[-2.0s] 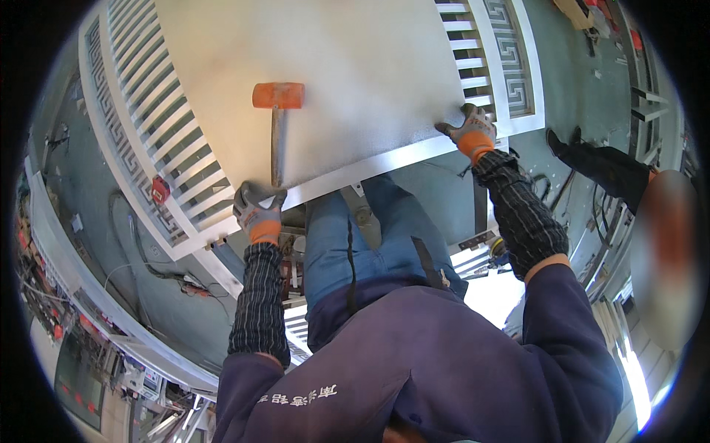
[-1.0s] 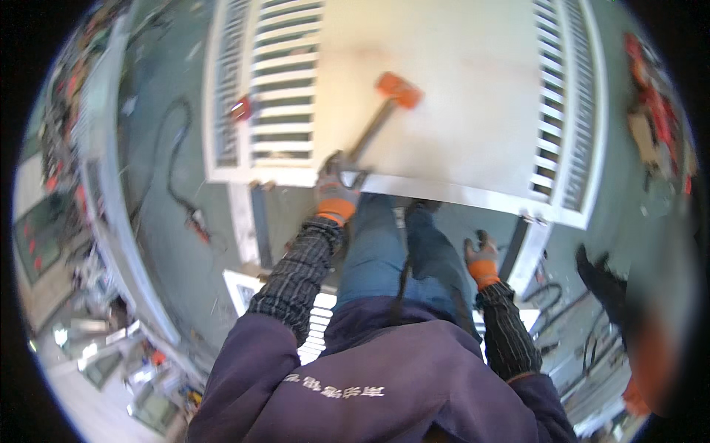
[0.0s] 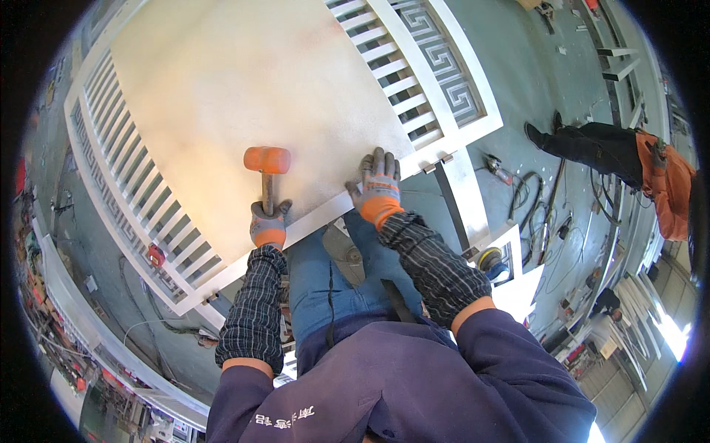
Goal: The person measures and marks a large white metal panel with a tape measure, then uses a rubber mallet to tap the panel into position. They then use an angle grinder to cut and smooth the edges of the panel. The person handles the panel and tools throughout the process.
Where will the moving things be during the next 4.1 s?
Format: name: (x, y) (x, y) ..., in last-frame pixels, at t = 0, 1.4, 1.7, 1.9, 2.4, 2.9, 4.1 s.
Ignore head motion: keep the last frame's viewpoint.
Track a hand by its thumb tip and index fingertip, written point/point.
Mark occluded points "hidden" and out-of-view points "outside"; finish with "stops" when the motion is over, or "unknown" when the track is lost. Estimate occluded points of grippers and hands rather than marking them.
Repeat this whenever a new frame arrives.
large plain metal sheet: (250, 100) (220, 75) (219, 81) (211, 85) (218, 94) (245, 148) (252, 148)
orange rubber mallet: (267, 175) (170, 250) stops
left hand: (288, 203)/(268, 208) (212, 220)/(218, 232) (207, 229)/(216, 236) (204, 231)/(211, 238) (198, 235)/(189, 238) (201, 247)/(198, 254) (204, 235)/(195, 237)
right hand: (349, 182)/(369, 156) (392, 99)/(403, 113) (393, 101)/(400, 113) (384, 103)/(393, 116) (398, 106)/(401, 113) (390, 87)/(391, 94) (390, 99)/(394, 107)

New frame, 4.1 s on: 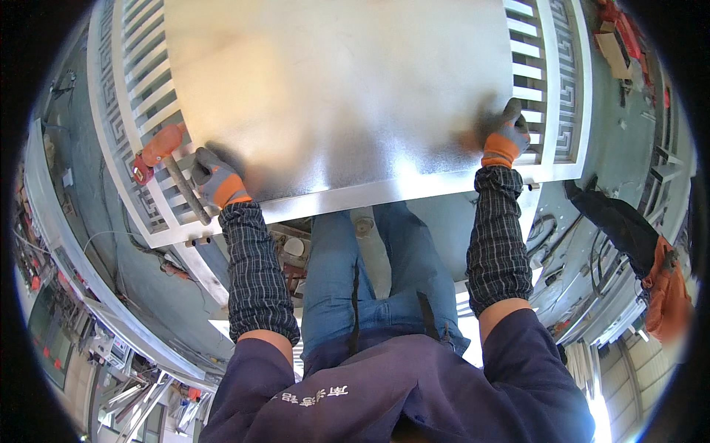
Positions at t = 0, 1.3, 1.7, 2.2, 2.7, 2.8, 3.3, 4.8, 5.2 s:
large plain metal sheet: (338, 72) outside outside outside outside outside outside outside outside
left hand: (218, 154)/(205, 152) (324, 92)/(275, 36) (310, 14)/outside outside outside outside (249, 161)/(216, 163) (238, 133)/(239, 143) (228, 135)/(228, 143)
right hand: (515, 107)/(505, 113) (418, 118)/(447, 70) (413, 18)/outside outside outside outside (486, 112)/(501, 114) (519, 92)/(510, 103) (505, 86)/(498, 98)

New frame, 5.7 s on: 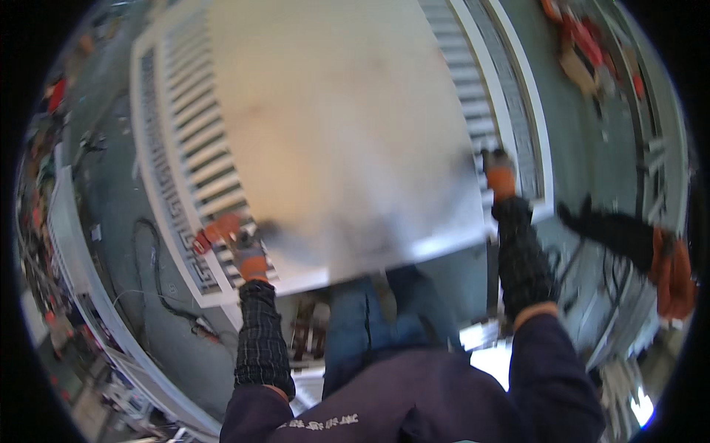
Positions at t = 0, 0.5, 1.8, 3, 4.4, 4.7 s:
left hand: (254, 236)/(241, 238) (300, 276)/(271, 262) (342, 340)/(333, 336) (265, 278)/(262, 272) (536, 212)/(536, 192) (530, 202)/(536, 183)
right hand: (474, 148)/(479, 149) (472, 221)/(484, 209) (471, 280)/(470, 281) (427, 327)/(427, 324) (516, 268)/(521, 268) (516, 229)/(510, 232)

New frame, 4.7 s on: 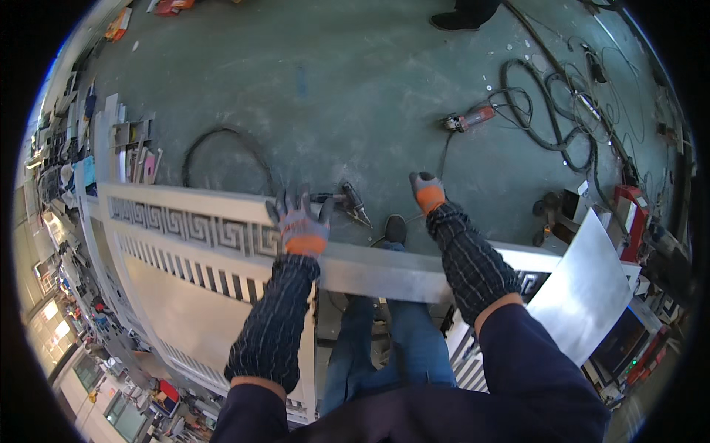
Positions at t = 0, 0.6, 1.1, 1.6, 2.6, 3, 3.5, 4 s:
red angle grinder: (469, 117) (465, 118) (445, 157) (375, 222) (381, 232) (380, 286) (352, 376) outside
left hand: (328, 208)/(303, 187) (316, 225)/(303, 209) (327, 219)/(316, 203) (401, 324)/(393, 299) (393, 269)/(381, 251) (399, 295)/(385, 272) (371, 383)/(363, 365) outside/(318, 440)
right hand: (412, 175)/(420, 175) (442, 117)/(444, 121) (429, 169)/(432, 171) (402, 227)/(412, 219) (373, 237)/(382, 233) (378, 238)/(381, 227) (389, 374)/(393, 355) outside/(332, 437)

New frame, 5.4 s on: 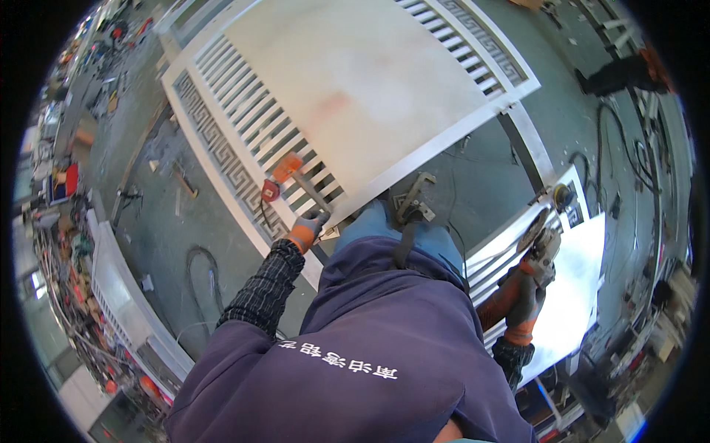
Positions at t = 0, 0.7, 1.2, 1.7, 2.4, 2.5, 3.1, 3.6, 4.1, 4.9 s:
large plain metal sheet: (355, 78) (355, 78) (355, 78) (355, 78) (352, 72) (346, 71) (343, 85) stops
orange rubber mallet: (298, 179) (298, 179) (283, 181) (288, 150) (264, 138) stops
red angle grinder: (521, 277) (497, 270) (475, 296) (455, 283) (435, 293) (432, 296) (441, 300) (445, 295) (442, 288) (374, 269)
left hand: (328, 214)/(325, 217) (328, 217)/(314, 216) (319, 202)/(309, 209) (303, 179)/(295, 180) (329, 163)/(325, 173) (323, 155)/(326, 164) (335, 177)/(331, 192) (347, 202)/(340, 212) (384, 321)/(409, 289) (348, 223)/(378, 204)
right hand: (527, 278)/(522, 263) (508, 257)/(498, 252) (492, 287)/(483, 282) (467, 269)/(461, 270) (439, 283)/(439, 280) (435, 286)/(436, 283) (453, 293)/(450, 286) (469, 297)/(454, 284) (478, 289)/(459, 272) (402, 258)/(384, 253)

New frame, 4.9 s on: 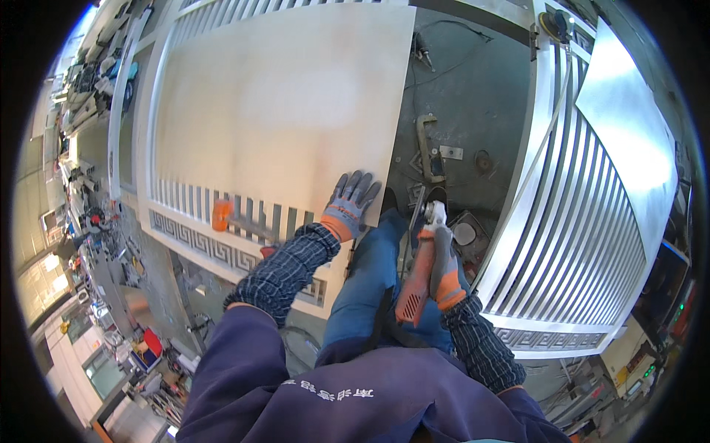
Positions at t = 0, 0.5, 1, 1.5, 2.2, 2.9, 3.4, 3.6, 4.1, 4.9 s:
red angle grinder: (422, 264) (407, 260) (418, 189) (416, 197) (416, 205) (415, 231) (411, 228) (407, 247) (402, 256) (407, 274)
left hand: (367, 229)/(380, 188) (370, 152)/(366, 116) (368, 116)/(353, 90) unknown
right hand: (445, 231)/(424, 236) (419, 234)/(412, 238) (426, 162)/(415, 166) (420, 171)/(411, 174) (420, 184)/(412, 184) (411, 208)/(410, 206) (416, 201)/(409, 202) (413, 219)/(408, 219) (412, 228)/(405, 232) (419, 249)/(411, 252)

